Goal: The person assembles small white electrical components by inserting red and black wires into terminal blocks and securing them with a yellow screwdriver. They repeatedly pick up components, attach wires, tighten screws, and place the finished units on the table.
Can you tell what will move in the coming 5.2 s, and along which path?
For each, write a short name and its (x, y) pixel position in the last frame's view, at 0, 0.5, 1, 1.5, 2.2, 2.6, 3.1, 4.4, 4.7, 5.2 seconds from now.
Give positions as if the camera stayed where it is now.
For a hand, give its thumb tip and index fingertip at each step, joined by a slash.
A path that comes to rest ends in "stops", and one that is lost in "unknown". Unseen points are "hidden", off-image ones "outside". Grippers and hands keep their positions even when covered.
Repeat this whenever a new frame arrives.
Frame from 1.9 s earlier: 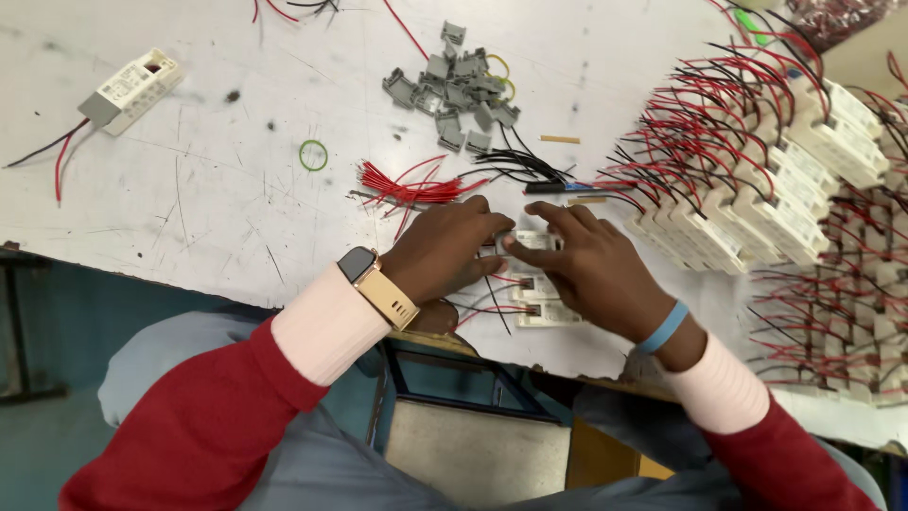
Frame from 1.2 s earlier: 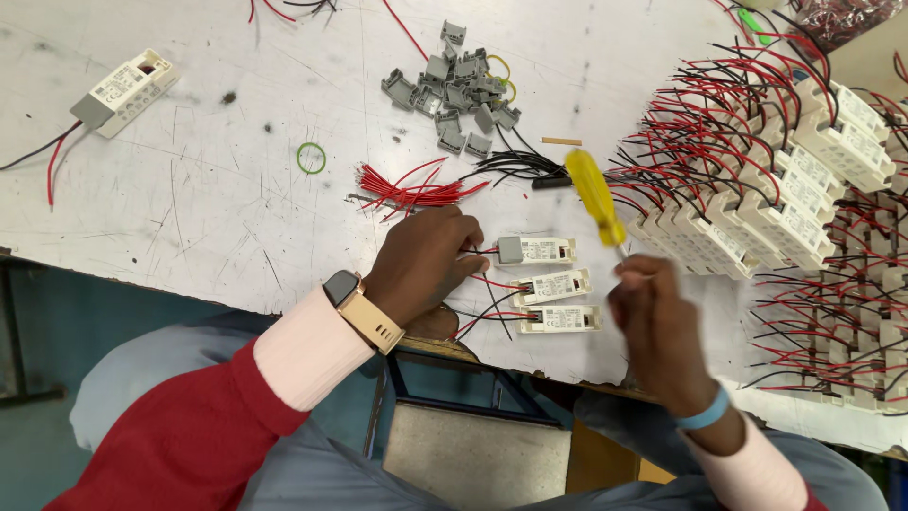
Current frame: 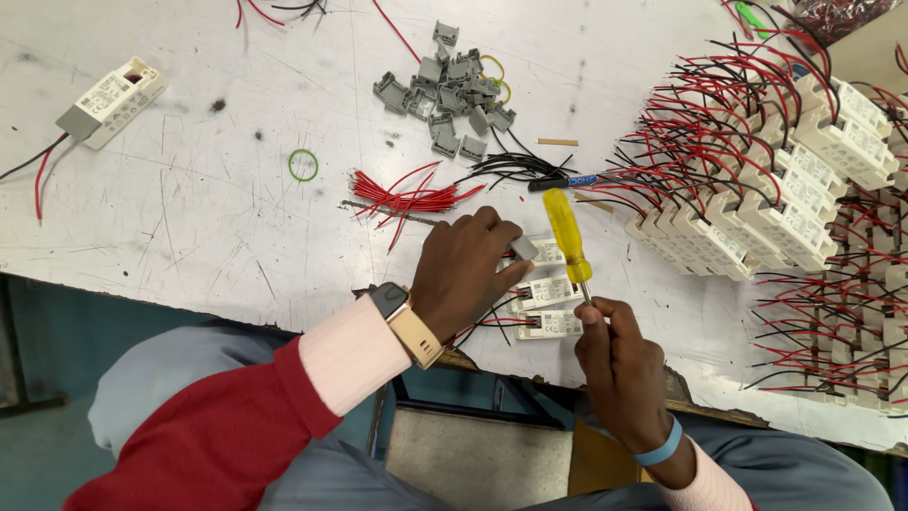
yellow-handled screwdriver: (580, 280) (583, 279) (587, 286) (584, 292) (599, 293) (568, 282) (565, 279) hidden hidden (625, 219)
white wired driver module: (543, 253) (548, 248) (546, 246) (543, 241) (543, 230) (550, 225) (549, 220) (529, 233) (555, 252) (579, 248)
grey plastic terminal cover: (524, 248) (524, 252) (524, 251) (524, 250) (520, 244) (520, 239) (517, 235) (511, 239) (538, 252) (558, 258)
left hand: (526, 272)/(514, 240) (522, 274)/(522, 240) (521, 275)/(520, 240) (522, 275)/(514, 242) (520, 269)/(507, 242) (520, 266)/(504, 236) (522, 263)/(501, 230) (512, 262)/(498, 230) (533, 274)/(529, 231) (552, 288)/(553, 217)
right hand: (589, 313)/(585, 312) (588, 317)/(582, 314) (582, 323)/(579, 318) (575, 330)/(580, 318) (587, 331)/(587, 324) (581, 318)/(586, 307) (584, 309)/(582, 305) (524, 255)/(512, 218) (554, 267)/(550, 227) (567, 274)/(583, 230)

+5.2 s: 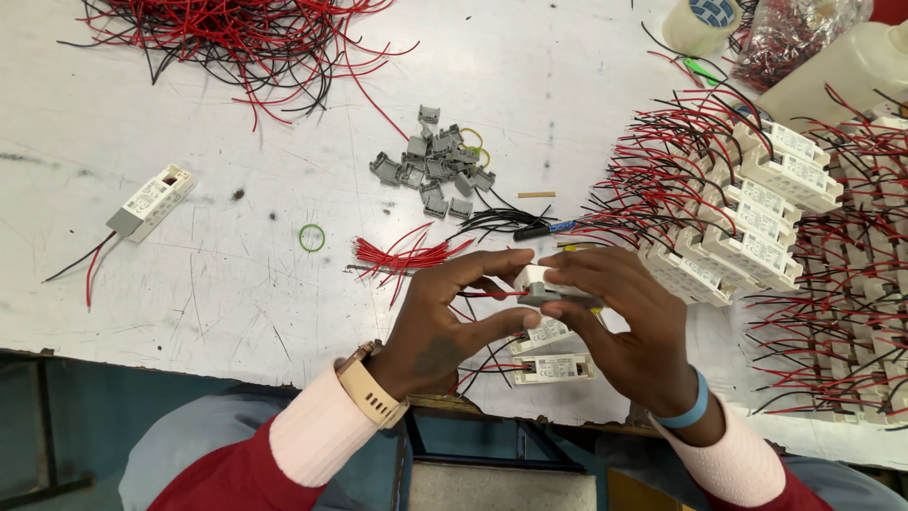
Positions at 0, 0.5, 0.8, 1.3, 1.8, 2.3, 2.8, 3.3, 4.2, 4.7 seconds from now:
white wired driver module: (553, 285) (546, 300) (548, 291) (533, 286) (535, 282) (519, 317) (540, 352) (277, 194) (159, 255) (114, 208)
white wired driver module: (553, 369) (553, 369) (553, 369) (553, 369) (553, 369) (553, 369) (553, 369) (553, 369) (537, 374) (515, 354)
grey plastic terminal cover: (536, 295) (544, 315) (539, 308) (532, 296) (534, 293) hidden hidden hidden hidden hidden
left hand: (533, 323)/(529, 261) (541, 325)/(537, 277) (548, 313)/(540, 270) (537, 308)/(530, 269) (537, 306)/(527, 260) (553, 344)/(533, 280) (592, 367)/(545, 331) (325, 192)/(298, 163) (175, 273)/(147, 230) (156, 212)/(92, 150)
right hand: (546, 309)/(554, 269) (562, 315)/(557, 272) (561, 304)/(562, 272) (538, 309)/(545, 266) (548, 285)/(554, 255) (554, 311)/(552, 269) (571, 344)/(572, 312) (589, 300)/(578, 274) (550, 401)/(539, 355) (519, 377)/(514, 340)

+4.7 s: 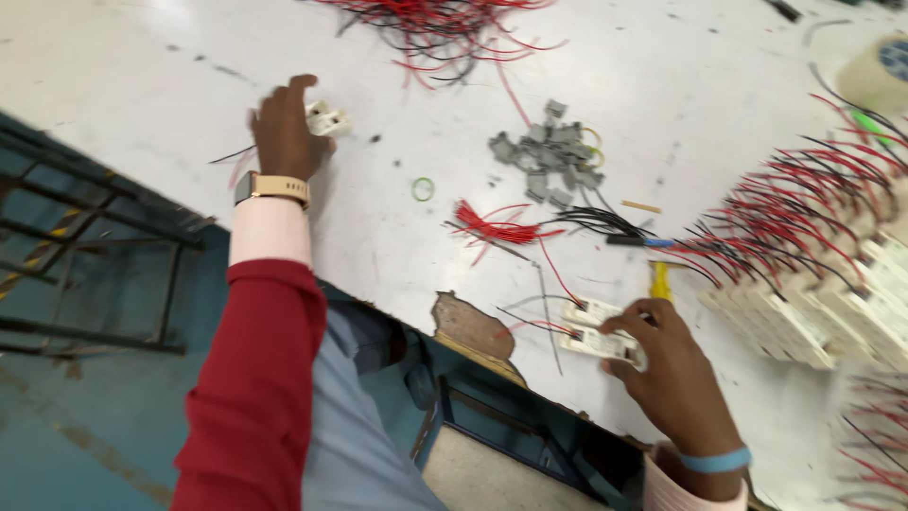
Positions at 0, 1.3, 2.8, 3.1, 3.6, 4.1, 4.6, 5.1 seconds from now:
white wired driver module: (324, 125) (340, 136) stops
white wired driver module: (599, 314) (626, 307) (619, 304) (617, 304) (616, 303) (613, 303) (666, 280) (700, 298)
grey plastic terminal cover: hidden (637, 288) (607, 293) (608, 294) (606, 293) (601, 293) (633, 279) (665, 289)
left hand: (340, 141)/(320, 81) (579, 292)/(575, 293) (578, 296)/(577, 296) (576, 295)/(577, 296) (577, 296)/(576, 295) (576, 297)/(576, 296) (629, 290)/(641, 260) (670, 300)/(677, 250)
right hand: (600, 366)/(605, 330) (637, 299)/(636, 274) (603, 312)/(609, 301) (604, 311)/(609, 298) (600, 311)/(608, 299) (597, 315)/(600, 301) (632, 296)/(661, 251) (652, 301)/(688, 272)

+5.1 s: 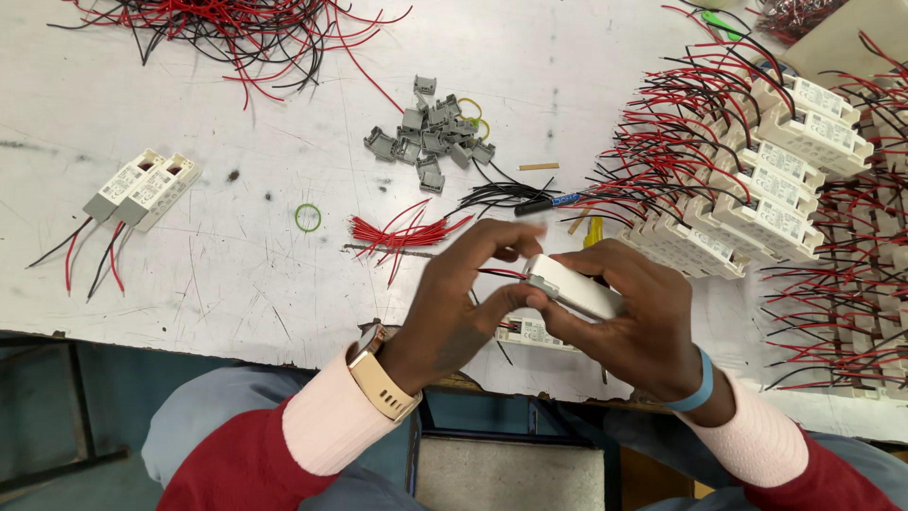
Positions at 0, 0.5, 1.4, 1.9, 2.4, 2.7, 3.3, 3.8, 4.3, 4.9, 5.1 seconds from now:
white wired driver module: (575, 290) (584, 296) (587, 266) (553, 273) (538, 277) (521, 238) (183, 221) (169, 193) (187, 186) stops
white wired driver module: (538, 334) (538, 334) (538, 334) (538, 334) (538, 334) (538, 334) (542, 338) (536, 324) (525, 309) (525, 309) (537, 307)
grey plastic terminal cover: (541, 287) (548, 300) (562, 269) (554, 287) (557, 273) (524, 207) hidden hidden (167, 210) stops
left hand: (546, 301)/(540, 242) (552, 309)/(555, 257) (525, 258)/(485, 190) (535, 291)/(539, 253) (524, 291)/(513, 256) (452, 257)/(418, 191) (201, 265)/(148, 232) (207, 208)/(106, 153) (376, 163)/(376, 155) (535, 301)/(529, 287) (511, 336)/(501, 305)
right hand: (533, 301)/(558, 261) (553, 309)/(575, 267) (567, 282)/(575, 237) (551, 298)/(552, 250) (536, 299)/(544, 260) (515, 232)/(500, 203) (540, 361)/(518, 311) (543, 346)/(508, 308) (550, 327)/(532, 283) (550, 300)/(542, 265) (560, 303)/(544, 267)

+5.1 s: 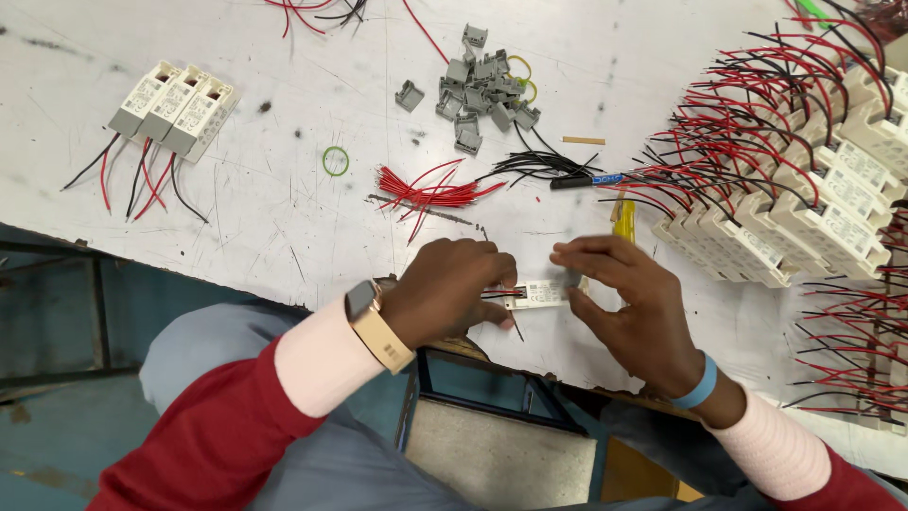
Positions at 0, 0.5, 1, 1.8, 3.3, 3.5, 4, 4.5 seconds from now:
white wired driver module: (543, 294) (558, 289) (557, 295) (541, 298) (606, 296) (614, 286) (578, 270) (587, 277)
grey plastic terminal cover: (563, 274) (532, 285) (534, 291) (518, 291) hidden (593, 275) (586, 278) (588, 285)
left hand: (511, 320)/(506, 287) (506, 297)/(495, 285) (510, 291)/(499, 289) (500, 292)/(494, 297) (583, 299)/(586, 262) (567, 272)/(568, 224) (595, 298)/(589, 246) (594, 300)/(591, 254)
right hand: (569, 293)/(556, 252) (537, 305)/(528, 274) (540, 311)/(530, 280) (530, 315)/(521, 287) (574, 303)/(604, 268) (586, 299)/(599, 266) (581, 297)/(597, 248) (582, 299)/(605, 260)

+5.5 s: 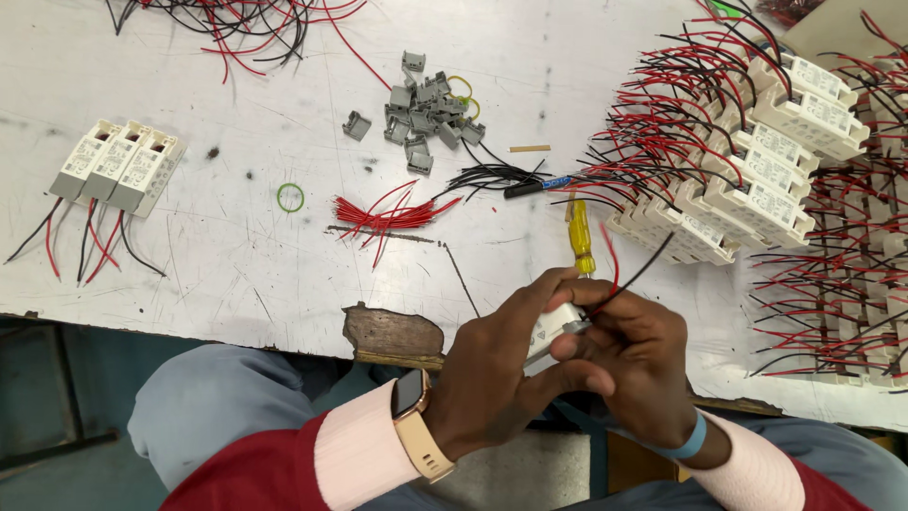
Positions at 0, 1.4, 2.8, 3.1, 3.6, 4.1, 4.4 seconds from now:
white wired driver module: (552, 332) (522, 332) (153, 165) (132, 155) (140, 171) stops
white wired driver module: (762, 214) (762, 214) (762, 214) (762, 214) (775, 222) (690, 269) (522, 308)
grey plastic terminal cover: (575, 328) (551, 315) hidden hidden (124, 199) stops
left hand: (611, 389)/(573, 271) (525, 293)/(550, 267) (201, 179)/(114, 137) (192, 167)/(116, 124) (416, 238)/(418, 200) (408, 197)/(412, 175) (421, 173)/(421, 166)
right hand: (560, 351)/(556, 305) (570, 309)/(565, 287) (679, 340)/(678, 315) (670, 407)/(666, 370) (780, 239)/(813, 204) (693, 303)/(719, 278) (540, 328)/(538, 300)

